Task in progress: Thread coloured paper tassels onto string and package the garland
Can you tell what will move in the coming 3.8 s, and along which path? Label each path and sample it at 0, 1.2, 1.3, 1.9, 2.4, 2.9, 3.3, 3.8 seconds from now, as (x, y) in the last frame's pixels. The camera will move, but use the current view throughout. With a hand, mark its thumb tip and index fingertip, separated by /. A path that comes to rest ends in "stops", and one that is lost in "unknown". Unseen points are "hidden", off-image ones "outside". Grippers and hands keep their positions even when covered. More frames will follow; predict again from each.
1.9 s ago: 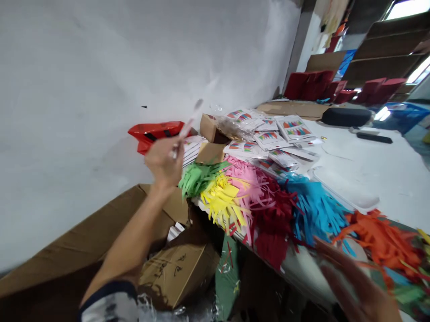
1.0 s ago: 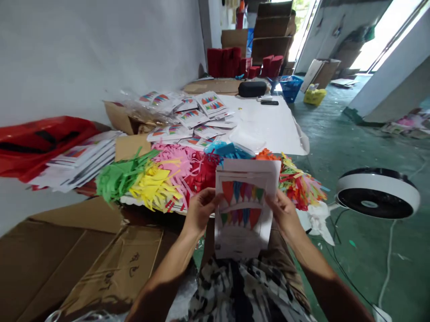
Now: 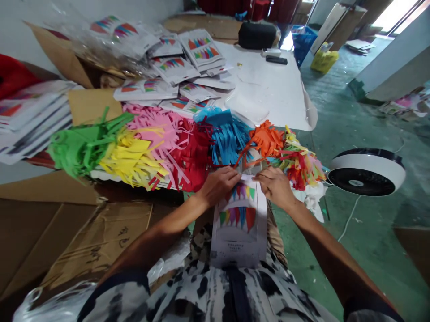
white printed garland packaging sleeve: (239, 222) (240, 215) (241, 214) (241, 216) (239, 190) (218, 156) (212, 168) (237, 173)
left hand: (234, 181)/(241, 178) (241, 173)/(246, 167) (240, 177)/(247, 167) (246, 184)/(247, 168) (197, 210)/(192, 191) (234, 226)/(228, 204) (217, 185)/(209, 172) (173, 190)/(168, 156)
right hand: (261, 182)/(251, 181) (255, 171)/(246, 170) (255, 174)/(246, 168) (251, 175)/(249, 169) (266, 160)/(263, 160) (274, 170)/(270, 167) (262, 185)/(273, 162) (275, 196)/(263, 179)

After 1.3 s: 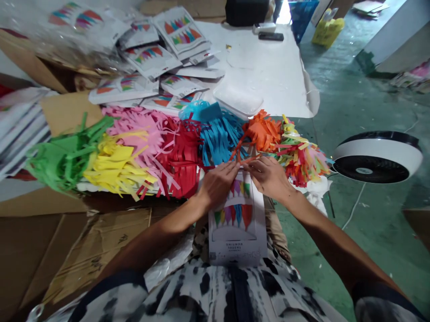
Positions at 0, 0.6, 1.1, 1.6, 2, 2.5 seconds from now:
white printed garland packaging sleeve: (236, 217) (237, 220) (231, 194) (204, 159) (198, 173) (226, 178)
left hand: (234, 177)/(241, 166) (241, 186)/(241, 166) (186, 220)/(181, 200) (226, 237)/(220, 211) (204, 194)/(197, 178) (140, 215)/(140, 169)
right hand: (250, 173)/(241, 167) (246, 174)/(244, 167) (259, 160)/(256, 159) (267, 171)/(264, 168) (256, 188)/(266, 162) (271, 201)/(255, 185)

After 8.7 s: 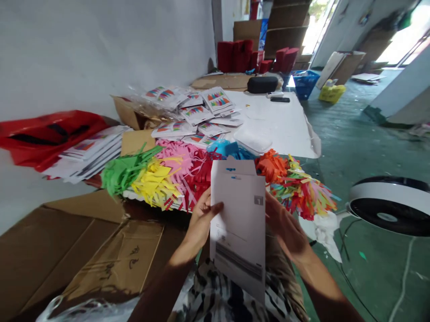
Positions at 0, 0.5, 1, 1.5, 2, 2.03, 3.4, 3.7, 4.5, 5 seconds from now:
white printed garland packaging sleeve: (238, 224) (250, 226) (244, 226) (241, 232) (251, 230) (250, 230) (249, 232) (248, 227) (251, 231) (245, 215)
left hand: (222, 202)/(217, 184) (237, 220)/(236, 199) (235, 216)/(233, 208) (232, 213)/(230, 208) (239, 211)/(236, 199) (239, 211)/(237, 201) (224, 203)/(225, 208) (224, 205)/(224, 209) (230, 204)/(224, 191) (227, 199)/(220, 194)
right hand: (283, 209)/(263, 195) (275, 210)/(266, 197) (260, 206)/(269, 187) (255, 209)/(259, 194) (273, 210)/(271, 198) (273, 210)/(272, 198) (276, 202)/(274, 214) (268, 205)/(271, 194) (266, 207)/(275, 187) (261, 207)/(268, 194)

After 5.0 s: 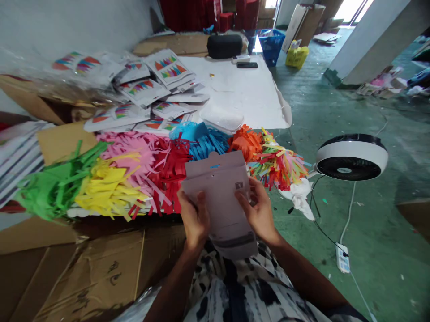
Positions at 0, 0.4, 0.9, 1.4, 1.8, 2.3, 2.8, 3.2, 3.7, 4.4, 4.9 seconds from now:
white printed garland packaging sleeve: (223, 204) (235, 212) (238, 225) (226, 223) (238, 233) (235, 216) (238, 218) (242, 218) (242, 221) (239, 228) (239, 236)
left hand: (200, 192)/(192, 187) (217, 202)/(205, 190) (236, 187)/(235, 177) (230, 179)/(222, 193) (240, 181)/(234, 190) (206, 198)/(200, 198) (209, 201)/(205, 202) (215, 205)/(209, 206) (214, 201)/(205, 198) (219, 199)/(217, 189) (216, 203)/(220, 202)
right hand: (238, 192)/(244, 176) (252, 181)/(250, 174) (242, 190)/(234, 176) (236, 217)/(231, 199) (238, 199)/(231, 187) (256, 193)/(258, 176) (259, 194)/(260, 186) (266, 192)/(264, 190) (266, 195)/(269, 185) (259, 197)/(268, 203) (262, 198)/(252, 202)

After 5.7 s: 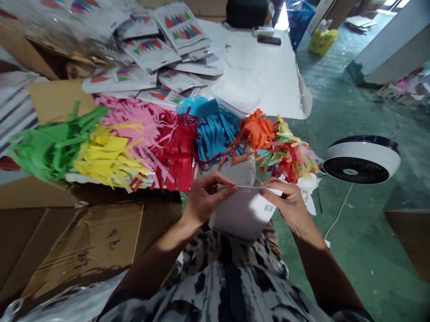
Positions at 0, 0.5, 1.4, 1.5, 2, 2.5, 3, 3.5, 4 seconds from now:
white printed garland packaging sleeve: (243, 212) (233, 221) (232, 209) (231, 210) (231, 205) (232, 205) (234, 204) (234, 203) (230, 201)
left hand: (238, 188)/(234, 186) (224, 174)/(224, 193) (226, 157)/(226, 159) (226, 158)/(226, 158) (230, 180)/(235, 179) (231, 181)/(232, 177) (230, 184)/(239, 171) (232, 184)/(232, 178) (237, 185)/(234, 169)
right hand: (260, 191)/(258, 194) (258, 195)/(257, 198) (238, 176)/(234, 167) (237, 177)/(236, 172) (240, 169)/(234, 168) (239, 174)/(234, 166) (241, 168)/(233, 163) (240, 167)/(233, 162) (239, 174)/(233, 165)

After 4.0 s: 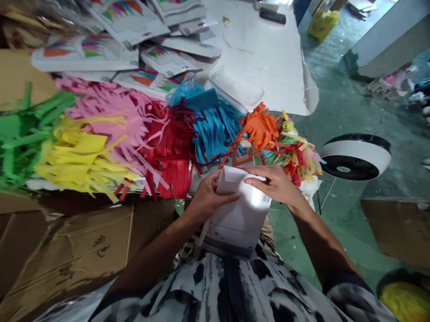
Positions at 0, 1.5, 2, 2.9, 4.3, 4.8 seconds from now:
white printed garland packaging sleeve: (235, 212) (238, 212) (236, 211) (236, 213) (239, 170) (239, 170)
left hand: (244, 196)/(237, 175) (245, 203)/(243, 195) (247, 202)/(243, 190) (244, 202)/(241, 192) (118, 99)/(125, 99) unknown
right hand: (245, 182)/(237, 170) (247, 195)/(237, 180) (250, 189)/(242, 179) (251, 192)/(243, 184) (246, 121)/(252, 105) unknown

